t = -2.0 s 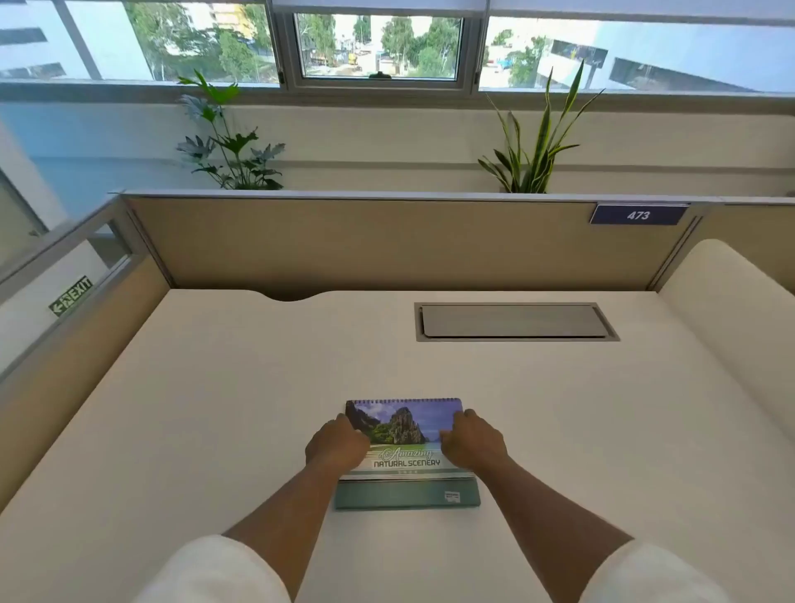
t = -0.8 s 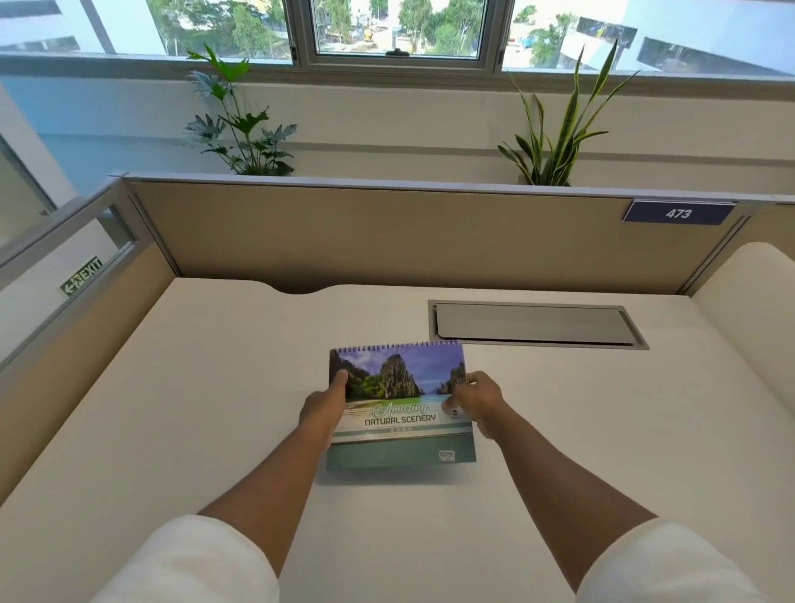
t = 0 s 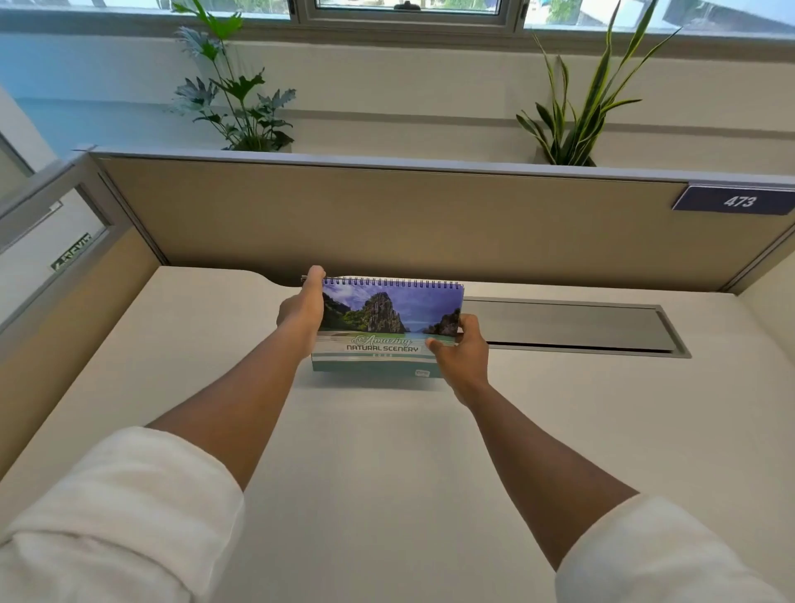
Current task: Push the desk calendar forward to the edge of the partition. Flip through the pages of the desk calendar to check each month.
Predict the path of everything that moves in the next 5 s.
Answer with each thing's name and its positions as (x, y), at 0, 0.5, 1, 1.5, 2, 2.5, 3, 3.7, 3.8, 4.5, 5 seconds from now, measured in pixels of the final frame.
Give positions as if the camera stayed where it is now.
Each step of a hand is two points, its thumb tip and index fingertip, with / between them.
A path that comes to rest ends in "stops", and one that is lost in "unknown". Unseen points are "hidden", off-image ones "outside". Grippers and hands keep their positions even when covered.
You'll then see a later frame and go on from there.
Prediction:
spiral-bound desk calendar: (385, 327) (369, 321) (368, 325) (365, 324) (364, 326) (363, 330) (362, 326) (365, 326) (365, 327) (364, 334) (361, 328)
left hand: (319, 271)/(327, 300) (308, 274)/(315, 300) (304, 276)/(317, 305) (288, 288)/(316, 319) (262, 315)/(303, 338) (266, 335)/(299, 349) (312, 342)/(314, 328) (306, 348)/(295, 347) (304, 351)/(294, 350) (289, 339)/(294, 345) (268, 340)/(291, 346)
right hand: (431, 342)/(447, 326) (412, 335)/(427, 319) (417, 346)/(423, 324) (413, 358)/(435, 342) (405, 361)/(406, 358) (428, 311)/(404, 319) (463, 257)/(413, 262) (444, 318)/(437, 331) (439, 334)/(439, 337) (420, 341)/(415, 349) (457, 279)/(399, 305)

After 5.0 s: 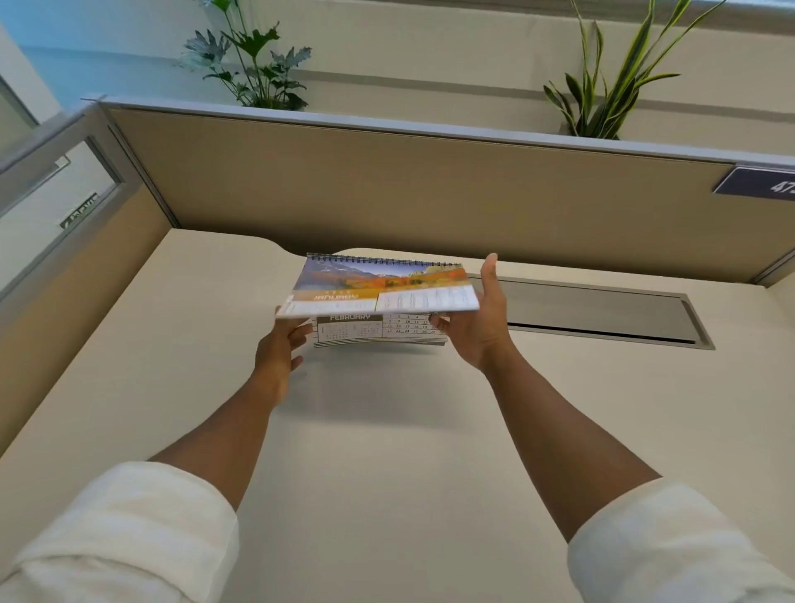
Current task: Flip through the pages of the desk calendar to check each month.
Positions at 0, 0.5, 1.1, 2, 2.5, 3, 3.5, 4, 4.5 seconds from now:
left hand: (285, 309)/(307, 316) (320, 331)/(312, 320) (315, 328)/(311, 322) (303, 316)/(309, 320) (318, 331)/(312, 321) (316, 329)/(311, 321) (315, 331)/(311, 321) (270, 311)/(307, 318) (315, 323)/(314, 321)
right hand: (487, 254)/(423, 280) (488, 244)/(445, 255) (472, 305)/(459, 316) (491, 248)/(429, 269) (486, 248)/(454, 254) (473, 301)/(462, 308) (473, 309)/(454, 320) (472, 291)/(425, 306) (487, 239)/(436, 245)

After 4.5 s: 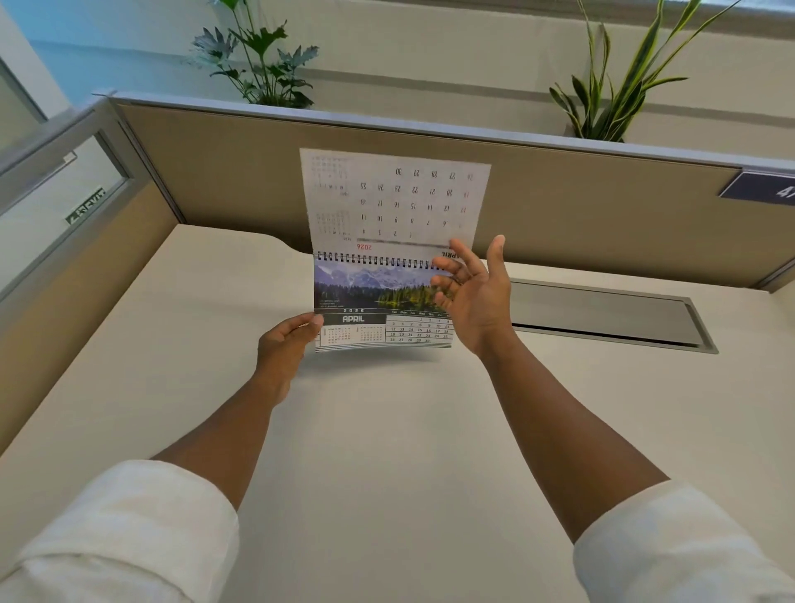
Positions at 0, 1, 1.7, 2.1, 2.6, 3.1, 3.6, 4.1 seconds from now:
left hand: (321, 320)/(319, 318) (319, 325)/(315, 317) (278, 310)/(308, 318) (324, 326)/(319, 320) (320, 327)/(315, 319) (317, 327)/(315, 321) (296, 312)/(317, 321) (298, 311)/(308, 308)
right hand: (494, 239)/(442, 245) (486, 305)/(460, 313) (478, 279)/(435, 287) (490, 249)/(451, 248) (488, 253)/(461, 254) (494, 289)/(466, 300) (476, 296)/(442, 309) (512, 262)/(441, 280)

